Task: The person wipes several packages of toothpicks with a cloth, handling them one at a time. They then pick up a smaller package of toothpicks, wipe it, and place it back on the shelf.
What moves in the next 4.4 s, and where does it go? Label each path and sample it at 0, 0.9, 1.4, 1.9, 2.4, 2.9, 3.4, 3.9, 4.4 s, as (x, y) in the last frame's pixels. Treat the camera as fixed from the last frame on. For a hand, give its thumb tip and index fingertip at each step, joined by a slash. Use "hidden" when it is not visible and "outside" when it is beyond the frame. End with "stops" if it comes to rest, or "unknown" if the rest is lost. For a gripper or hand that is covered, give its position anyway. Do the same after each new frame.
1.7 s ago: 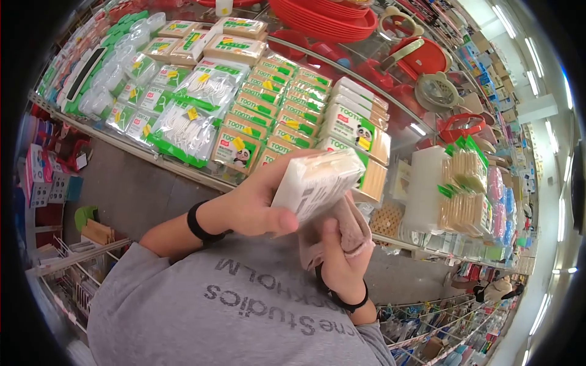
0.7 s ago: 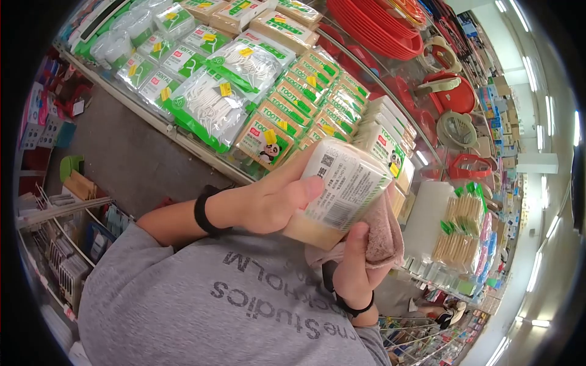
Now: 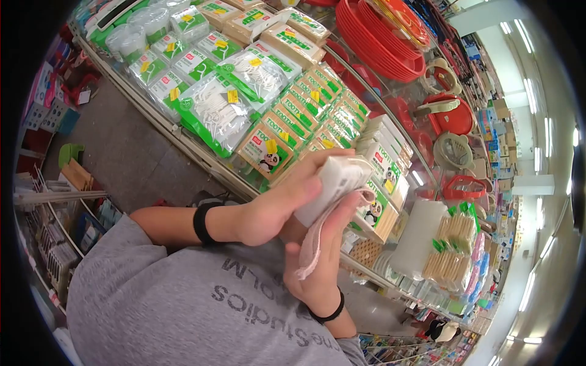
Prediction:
white panda toothpick pack: (328, 190) (328, 183) (284, 167) (336, 178) (438, 156) (401, 149) stops
pink cloth: (322, 229) (320, 250) (314, 250) (320, 263) (412, 251) (399, 224) (402, 222) (399, 222) (411, 246)
left hand: (318, 173)/(349, 152) (335, 166)/(339, 121) (256, 115)/(317, 114) (325, 155)/(316, 131) (413, 180)/(426, 146) (409, 160)/(399, 158) (386, 158)/(379, 156) (403, 153)/(402, 155) (410, 174)/(396, 130)
right hand: (282, 239)/(337, 199) (291, 260)/(299, 244) (334, 241)/(335, 219) (325, 238)/(351, 205) (461, 195)/(456, 188) (419, 177)/(411, 171) (418, 188)/(413, 176) (419, 182)/(404, 173) (442, 215)/(452, 200)

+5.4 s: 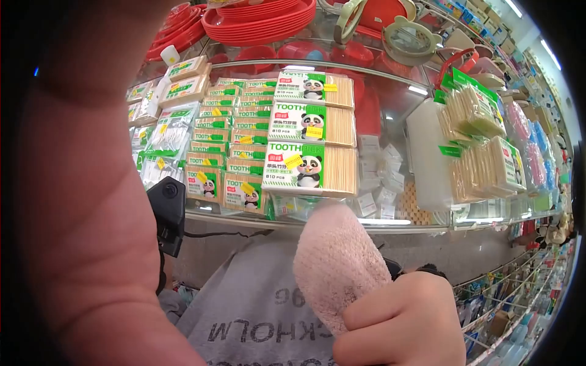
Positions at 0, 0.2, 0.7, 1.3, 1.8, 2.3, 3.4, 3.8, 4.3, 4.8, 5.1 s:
pink cloth: (339, 265) (366, 275) (471, 235) (493, 250) (449, 249) (473, 221) (403, 268) (367, 245) (329, 274) (325, 276) (304, 286)
toothpick bag with green header: (506, 165) (506, 165) (506, 165) (506, 165) (506, 165) (501, 166) (312, 211) (321, 249) (302, 271) (296, 274) (276, 275)
small panda toothpick pack: hidden hidden hidden (532, 215) (465, 207) hidden (464, 209) stops
right hand: (347, 355)/(369, 358) (371, 355)/(383, 364) (517, 203)/(538, 197) (530, 228)/(542, 226) (467, 222)/(485, 212) (478, 185)/(513, 182) (413, 239)/(428, 248) (351, 239)/(369, 224) (309, 301)/(301, 285) (320, 262)/(322, 254) (294, 280)/(289, 277)

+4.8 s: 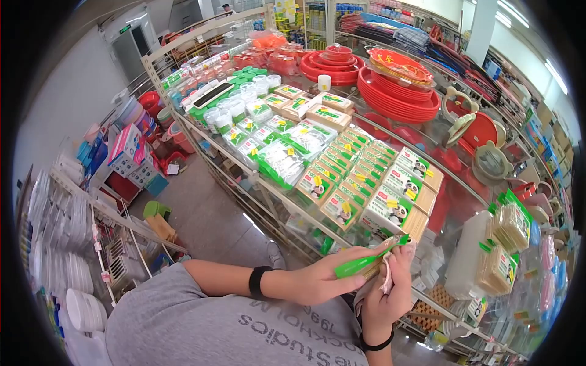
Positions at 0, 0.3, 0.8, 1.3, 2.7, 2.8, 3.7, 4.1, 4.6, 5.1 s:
pink cloth: (381, 277) (365, 277) (409, 278) (415, 306) (404, 299) (408, 299) (440, 319) (434, 293) (386, 354) hidden
toothpick bag with green header: (368, 263) (361, 255) (341, 262) (362, 268) (360, 274) (357, 278) (419, 317) (404, 306) (422, 301) (417, 331)
left hand: (361, 285)/(381, 251) (357, 291)/(378, 232) (354, 299)/(378, 269) (368, 312)/(390, 294) (354, 316)/(379, 304) (358, 314)/(382, 298) (394, 327)/(419, 293) (371, 336)/(403, 283) (391, 333)/(427, 270) (396, 348)/(411, 323)
right hand: (381, 268)/(391, 258) (357, 272)/(363, 262) (370, 293)/(376, 275) (375, 309)/(384, 297) (364, 309)/(373, 296) (373, 314)/(382, 300) (412, 356)/(448, 320) (427, 321)/(445, 314) (407, 346)/(441, 347) unknown

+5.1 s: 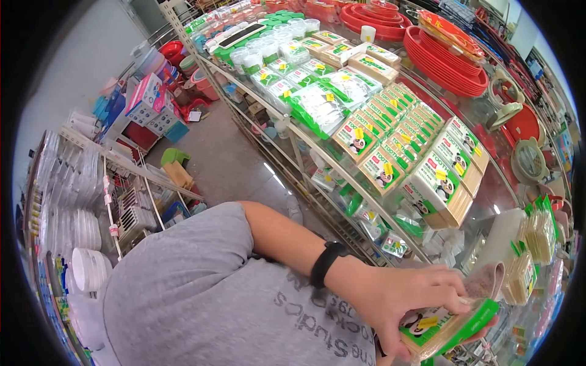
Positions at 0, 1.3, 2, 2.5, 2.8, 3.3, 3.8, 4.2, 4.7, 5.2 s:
pink cloth: hidden (464, 258) (456, 245) (464, 248) (473, 229) (433, 271) (469, 244) (417, 290) (461, 263) (479, 238)
toothpick bag with green header: (441, 328) (432, 318) (448, 314) (455, 304) (470, 287) (458, 225) (447, 241) (447, 229) (442, 243) (432, 250)
left hand: (427, 349)/(449, 323) (381, 336)/(444, 305) (399, 335)/(464, 302) (401, 319)/(463, 293) (418, 322)/(479, 276) (430, 219)/(446, 191) (440, 253)/(446, 224) (438, 240)/(445, 202) (431, 239)/(441, 202) (417, 274)/(445, 238)

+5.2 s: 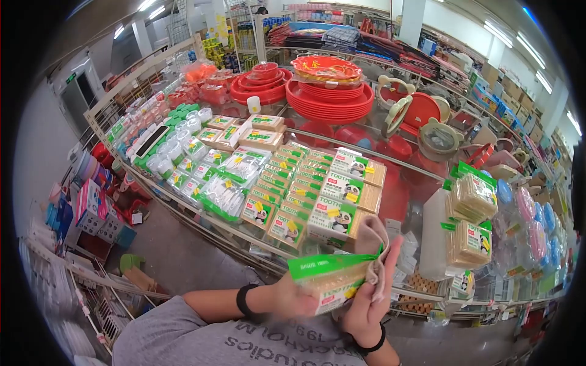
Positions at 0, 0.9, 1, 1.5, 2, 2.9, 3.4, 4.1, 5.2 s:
pink cloth: (373, 252) (358, 290) (365, 284) (387, 280) (360, 268) (360, 276) (380, 275) (364, 284) (336, 286)
toothpick bag with green header: (331, 280) (337, 231) (335, 228) (339, 246) (328, 262) (322, 268) (319, 255) (329, 250) (316, 260)
left hand: (319, 303)/(345, 264) (319, 226)/(327, 209) (314, 224)/(325, 210) (332, 255)/(329, 224) (332, 281)/(338, 249) (321, 286)/(324, 258) (307, 272)/(315, 240) (321, 245)/(314, 218) (326, 260)/(328, 229)
right hand: (366, 282)/(395, 241) (366, 285)/(374, 257) (377, 284)/(380, 258) (386, 298)/(399, 271) (352, 288)/(361, 264) (356, 281)/(361, 264) (392, 273)/(395, 258) (367, 287)/(368, 265) (322, 315)/(321, 294)

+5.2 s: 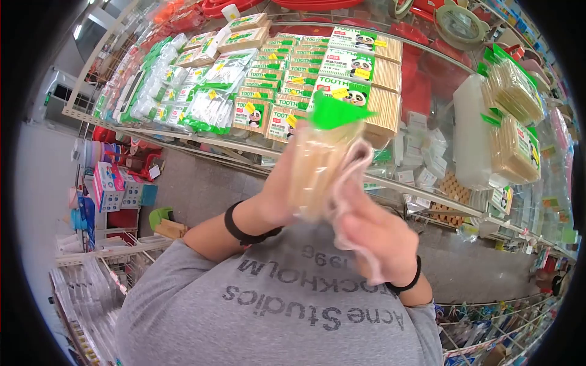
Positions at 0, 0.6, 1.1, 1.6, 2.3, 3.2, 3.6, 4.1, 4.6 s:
pink cloth: (353, 197) (417, 215) (400, 226) (406, 209) (419, 217) (410, 216) (411, 210) (393, 245) (437, 188)
toothpick bag with green header: (322, 160) (336, 175) (347, 217) (383, 231) (395, 240) (388, 230) (381, 213) (390, 200) (429, 140)
left hand: (335, 157)/(335, 115) (283, 110)/(374, 143) (337, 171)/(379, 211) (356, 223)/(347, 218) (371, 218)/(357, 214) (372, 205)/(368, 202) (361, 216)/(354, 208) (383, 205)/(383, 213) (417, 211)/(416, 202)
right hand: (338, 241)/(331, 211) (442, 212)/(464, 179) (389, 209)/(392, 203) (398, 207)/(397, 203) (405, 210)/(409, 207) (403, 208)/(405, 208) (402, 207)/(415, 190) (370, 255)/(403, 214) (444, 171)/(454, 160)

